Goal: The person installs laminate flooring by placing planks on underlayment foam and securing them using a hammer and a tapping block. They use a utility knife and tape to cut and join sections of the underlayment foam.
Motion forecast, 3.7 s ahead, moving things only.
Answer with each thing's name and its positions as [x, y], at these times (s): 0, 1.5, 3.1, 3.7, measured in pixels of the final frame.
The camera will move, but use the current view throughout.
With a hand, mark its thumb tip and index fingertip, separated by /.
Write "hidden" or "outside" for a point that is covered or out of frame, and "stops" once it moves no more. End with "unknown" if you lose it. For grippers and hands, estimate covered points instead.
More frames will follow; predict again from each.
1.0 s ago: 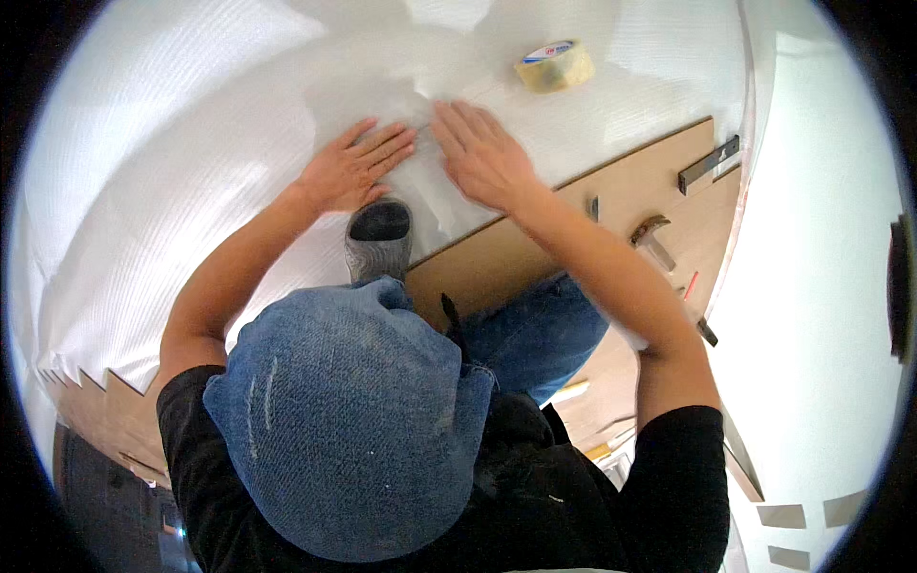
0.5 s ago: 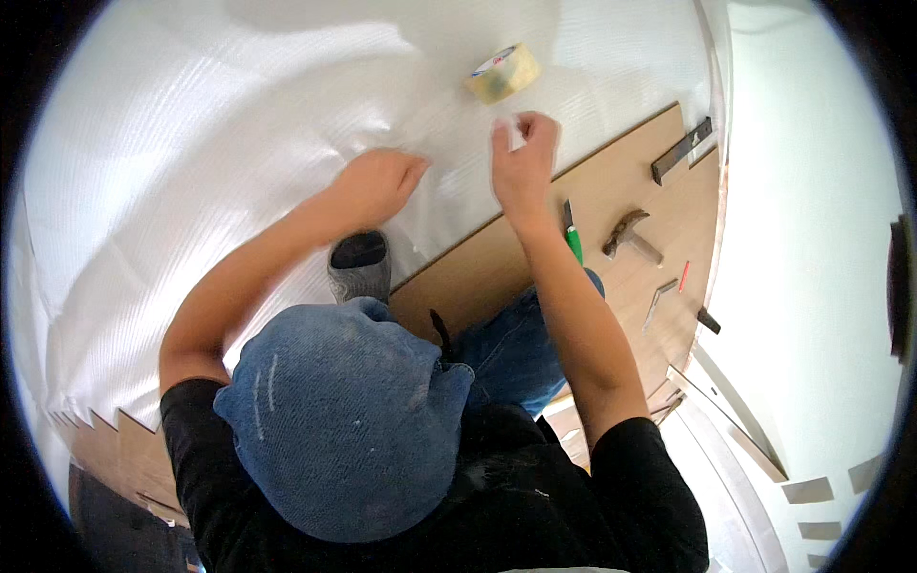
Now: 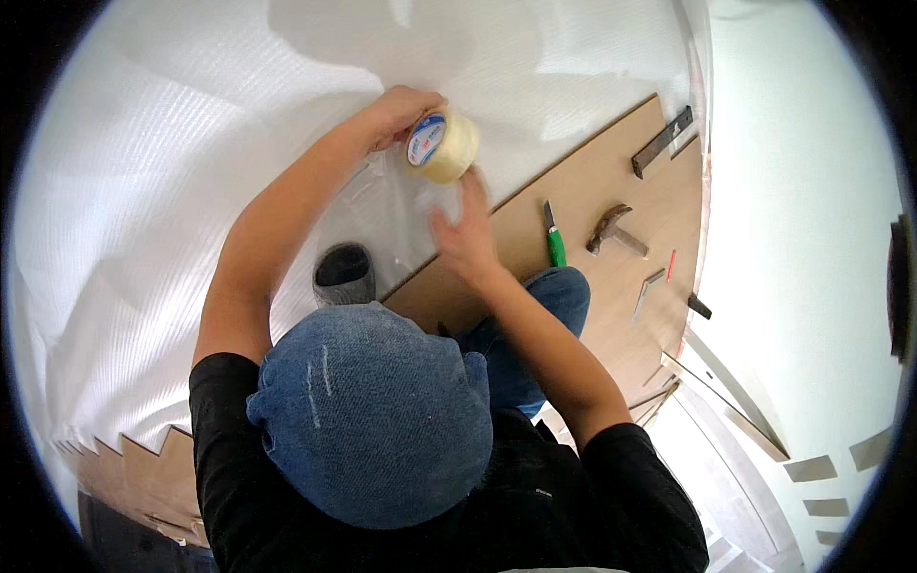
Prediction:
roll of clear packing tape: [441, 145] [466, 157] [594, 299] [602, 313]
green utility knife: [553, 236] [530, 157] [606, 300] [605, 273]
left hand: [447, 100]/[443, 117] [435, 130]/[450, 116] [387, 180]/[392, 133] [242, 162]/[227, 128]
right hand: [442, 206]/[463, 172] [506, 158]/[520, 164] [594, 300]/[602, 299] [612, 246]/[636, 254]

